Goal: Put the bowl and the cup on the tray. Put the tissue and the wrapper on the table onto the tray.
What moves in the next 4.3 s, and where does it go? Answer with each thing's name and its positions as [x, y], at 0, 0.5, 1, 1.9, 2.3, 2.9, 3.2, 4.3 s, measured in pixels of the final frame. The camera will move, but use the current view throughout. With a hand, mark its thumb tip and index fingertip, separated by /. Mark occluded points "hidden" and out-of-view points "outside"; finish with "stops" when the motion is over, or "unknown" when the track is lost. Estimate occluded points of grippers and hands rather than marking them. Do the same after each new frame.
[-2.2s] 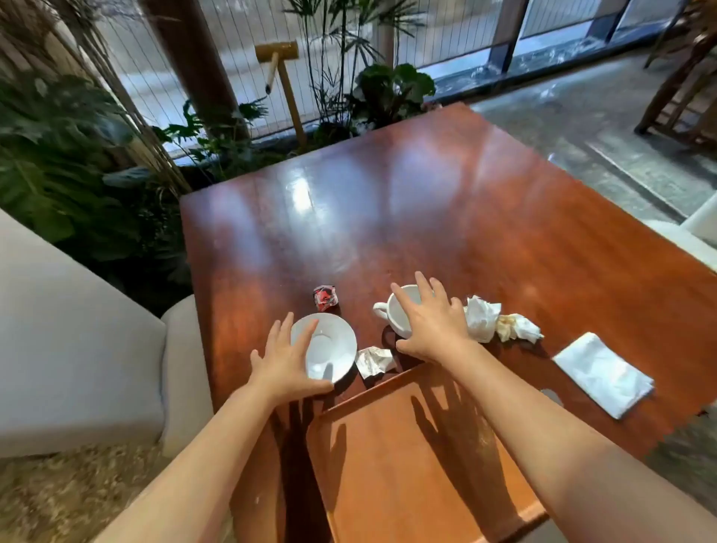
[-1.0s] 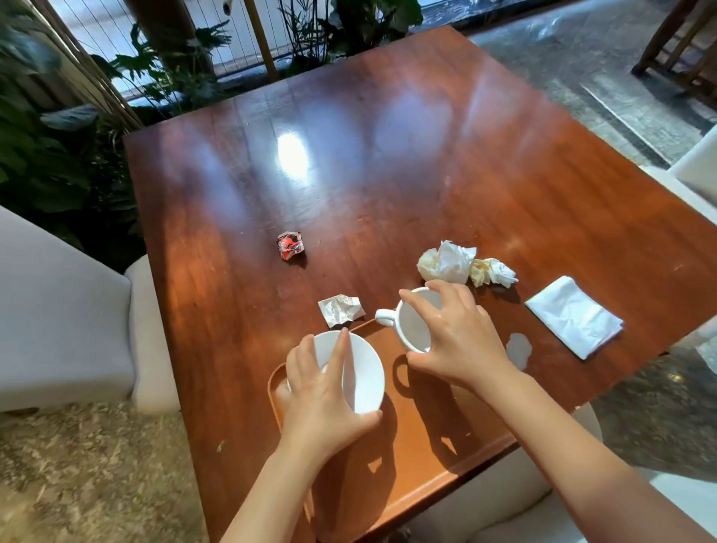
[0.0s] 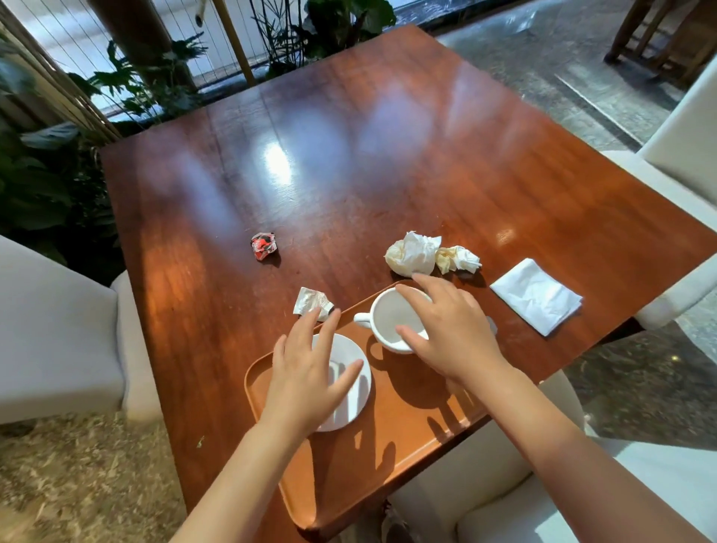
bunch of crumpled stained tissues: [427, 256] [450, 257] [458, 263] [427, 391] [401, 409] [380, 423] stops
folded white tissue: [537, 296] [520, 286] [520, 288] [461, 351] [428, 368] [445, 377] stops
red crumpled wrapper: [263, 245] [263, 245] [263, 245] [263, 245] [263, 245] [263, 245] [263, 245] [289, 438]
small crumpled white paper: [313, 302] [313, 302] [313, 302] [313, 302] [313, 302] [313, 302] [301, 297] [318, 444]
left hand: [363, 354]/[339, 305] [440, 272]/[445, 229] [437, 266]/[456, 261] [428, 415]/[433, 395] [421, 457]/[426, 413] [277, 331]/[284, 298] [257, 263]/[261, 229] [292, 467]/[298, 428]
right hand: [399, 329]/[402, 287] [526, 304]/[518, 272] [533, 318]/[529, 310] [468, 369]/[467, 367] [440, 396]/[439, 384] [332, 345]/[326, 321] [310, 312]/[296, 285] [345, 474]/[328, 445]

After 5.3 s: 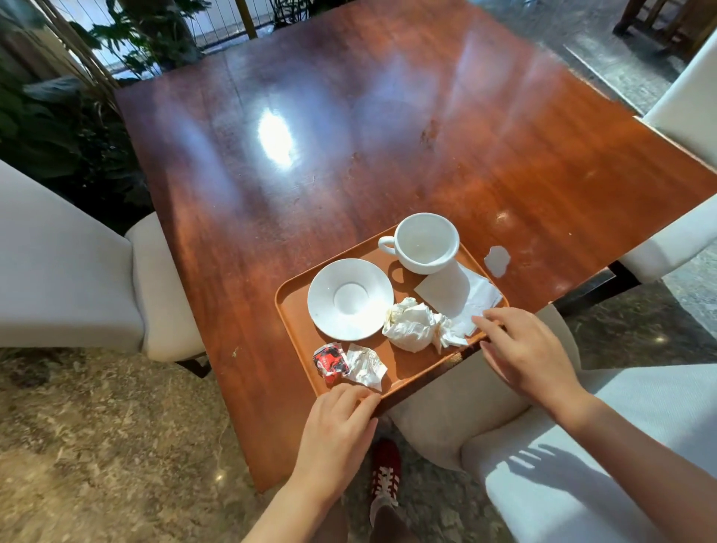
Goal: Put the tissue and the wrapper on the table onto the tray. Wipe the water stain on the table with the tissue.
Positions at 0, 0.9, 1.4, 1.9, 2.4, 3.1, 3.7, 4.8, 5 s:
orange-brown tray: [389, 313] [328, 241] [321, 230] stops
folded white tissue: [458, 294] [458, 294] [458, 294] [375, 218] [438, 210] [529, 233] [487, 278] [477, 279] [461, 318]
left hand: [369, 423]/[377, 402] [286, 305]/[290, 308] [321, 309]/[326, 278] [395, 321]/[392, 286] [397, 319]/[394, 281] stops
right hand: [490, 338]/[484, 321] [404, 261]/[406, 268] [399, 236]/[397, 216] [385, 234]/[382, 225] [467, 220]/[462, 210] [522, 251]/[517, 232] [482, 294]/[470, 275] [475, 298]/[461, 281] [461, 338]/[446, 315]

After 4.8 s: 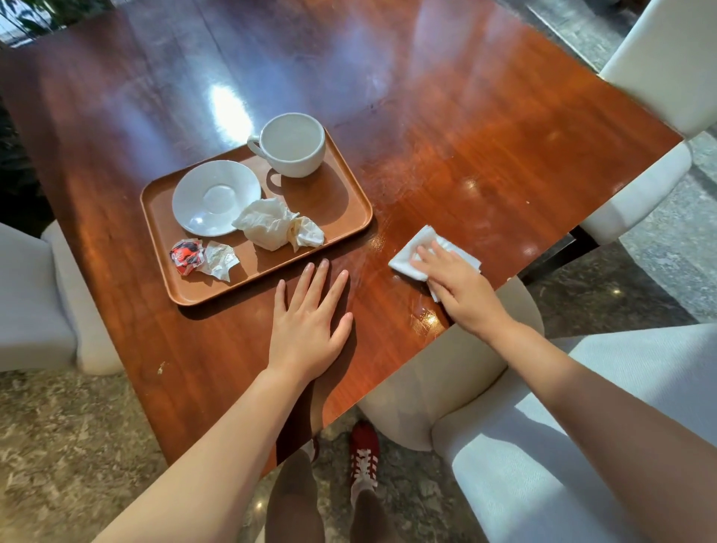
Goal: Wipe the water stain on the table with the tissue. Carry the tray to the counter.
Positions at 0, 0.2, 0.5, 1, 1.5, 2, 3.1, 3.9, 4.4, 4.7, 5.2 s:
orange-brown tray: [255, 217] [255, 217] [255, 217] [255, 217] [255, 217] [255, 217] [258, 215] [257, 226] [170, 262] [22, 405] outside
folded white tissue: [431, 260] [415, 306] [410, 316] [410, 337] [375, 321] [319, 176] hidden hidden hidden hidden hidden
left hand: [347, 309]/[341, 268] [347, 308]/[341, 267] [347, 308]/[340, 267] [346, 309]/[341, 268] [340, 318]/[334, 274] [330, 331]/[324, 286] [159, 247]/[137, 233] [148, 252]/[144, 241] [16, 341]/[16, 315] outside unknown
right hand: [430, 282]/[415, 263] [415, 328]/[399, 303] [425, 328]/[409, 306] [424, 348]/[409, 336] [405, 329]/[392, 311] [348, 202]/[334, 181] [342, 173]/[349, 166] [338, 186]/[339, 181] [262, 195]/[259, 182] [125, 289]/[129, 273] outside

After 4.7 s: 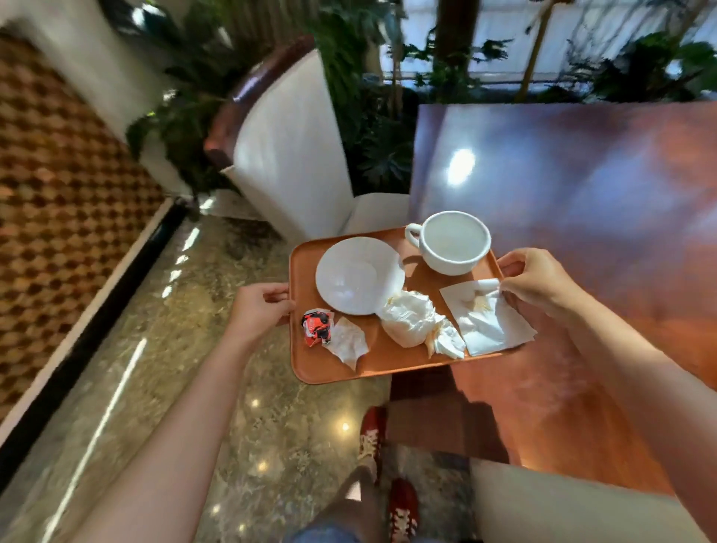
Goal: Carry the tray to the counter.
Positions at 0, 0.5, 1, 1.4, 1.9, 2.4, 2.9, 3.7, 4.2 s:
orange-brown tray: [398, 305] [154, 404] outside outside outside hidden hidden hidden hidden
left hand: [292, 307]/[296, 288] outside outside outside unknown
right hand: [489, 289]/[491, 281] [237, 322]/[223, 328] outside outside outside unknown

